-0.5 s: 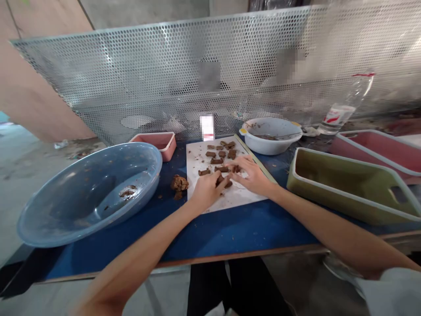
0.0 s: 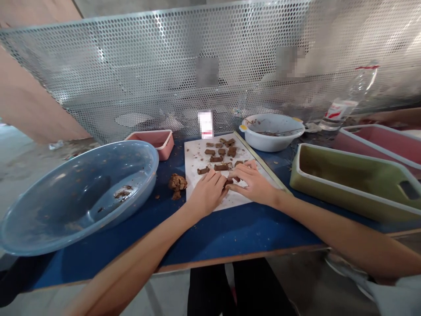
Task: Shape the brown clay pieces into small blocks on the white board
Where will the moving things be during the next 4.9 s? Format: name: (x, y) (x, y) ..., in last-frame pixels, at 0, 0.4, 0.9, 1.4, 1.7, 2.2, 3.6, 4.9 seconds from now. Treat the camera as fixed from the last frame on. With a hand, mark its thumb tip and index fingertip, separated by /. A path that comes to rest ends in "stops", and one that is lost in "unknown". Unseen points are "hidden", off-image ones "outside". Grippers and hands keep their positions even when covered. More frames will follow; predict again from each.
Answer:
left hand: (228, 186)/(225, 187) (224, 182)/(226, 180) (228, 180)/(226, 184) (228, 180)/(224, 186) (225, 178)/(223, 181) (220, 176)/(219, 176) (214, 172)/(213, 175) (214, 172)/(214, 176)
right hand: (226, 185)/(231, 182) (228, 183)/(229, 180) (228, 184)/(227, 181) (229, 184)/(229, 183) (230, 181)/(231, 182) (231, 181)/(234, 183) (234, 174)/(231, 175) (236, 172)/(229, 171)

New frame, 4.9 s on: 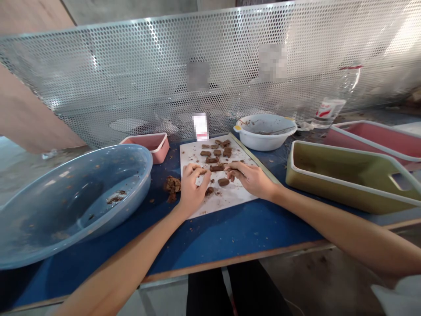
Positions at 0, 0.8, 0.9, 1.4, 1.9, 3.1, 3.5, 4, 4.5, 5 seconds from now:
left hand: (209, 172)/(209, 177) (208, 172)/(209, 177) (208, 172)/(209, 177) (208, 172)/(209, 177) (209, 173)/(209, 177) (228, 182)/(225, 183) (224, 179)/(225, 184) (205, 178)/(215, 175) stops
right hand: (231, 172)/(224, 171) (230, 175)/(222, 174) (231, 174)/(222, 174) (232, 174)/(221, 175) (230, 174)/(221, 172) (227, 182)/(219, 179) (226, 182)/(219, 179) (230, 177)/(236, 184) (227, 180)/(226, 179) (226, 182)/(226, 181)

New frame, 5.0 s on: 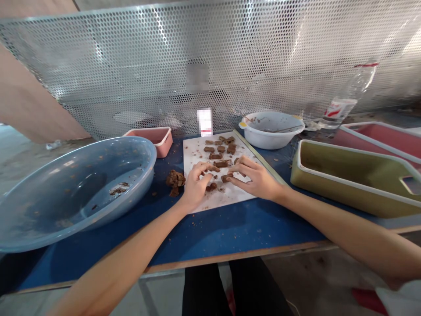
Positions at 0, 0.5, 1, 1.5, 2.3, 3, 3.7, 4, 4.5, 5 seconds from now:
left hand: (211, 175)/(218, 173) (210, 176)/(219, 173) (218, 174)/(223, 173) (228, 176)/(228, 180) (227, 176)/(227, 177) (216, 172)/(221, 172) (226, 175)/(229, 178) (230, 176)/(229, 177) (227, 174)/(228, 176) (217, 173)/(222, 173)
right hand: (231, 177)/(230, 177) (230, 179)/(228, 177) (229, 180)/(230, 176) (229, 182)/(226, 174) (230, 180)/(224, 174) (230, 181)/(225, 175) (232, 177)/(222, 171) (231, 179)/(220, 171) (231, 178)/(223, 174) (230, 177)/(227, 173)

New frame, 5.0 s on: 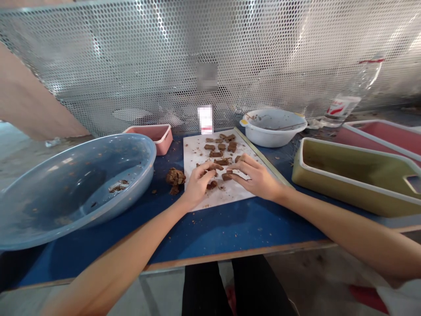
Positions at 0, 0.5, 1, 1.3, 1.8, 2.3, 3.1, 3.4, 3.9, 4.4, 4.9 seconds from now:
left hand: (218, 171)/(222, 171) (216, 172)/(220, 171) (217, 172)/(221, 170) (217, 170)/(221, 171) (215, 170)/(220, 171) (227, 172)/(228, 172) (234, 176)/(233, 180) (227, 171)/(228, 161) (215, 177)/(222, 158) stops
right hand: (231, 176)/(228, 171) (231, 176)/(228, 177) (229, 179)/(228, 175) (230, 177)/(228, 174) (234, 169)/(233, 166) (236, 177)/(233, 174) (236, 179)/(233, 175) (236, 177)/(234, 175) (231, 180)/(229, 179) stops

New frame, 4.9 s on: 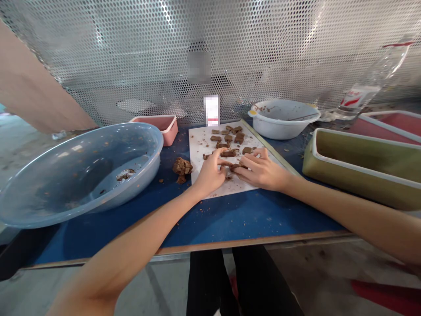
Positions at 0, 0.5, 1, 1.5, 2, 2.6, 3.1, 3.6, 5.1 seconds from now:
left hand: (223, 170)/(229, 149) (222, 173)/(227, 148) (222, 172)/(227, 148) (221, 170)/(230, 151) (223, 167)/(232, 156) (228, 169)/(233, 156) (223, 165)/(231, 156) (223, 165)/(231, 159) (219, 165)/(229, 162)
right hand: (239, 169)/(238, 171) (240, 168)/(240, 172) (241, 167)/(240, 172) (238, 171)/(239, 170) (248, 166)/(241, 163) (241, 170)/(241, 168) (240, 167)/(234, 169) (239, 165)/(239, 163) (240, 171)/(242, 169)

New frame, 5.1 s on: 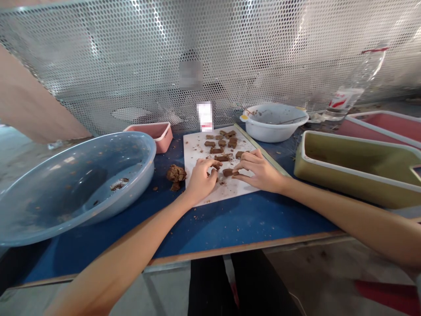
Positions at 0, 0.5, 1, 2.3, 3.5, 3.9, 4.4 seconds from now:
left hand: (213, 171)/(222, 167) (213, 171)/(222, 168) (238, 176)/(234, 178) (219, 169)/(224, 162) (218, 171)/(225, 165) (237, 174)/(236, 176) (235, 172)/(235, 174)

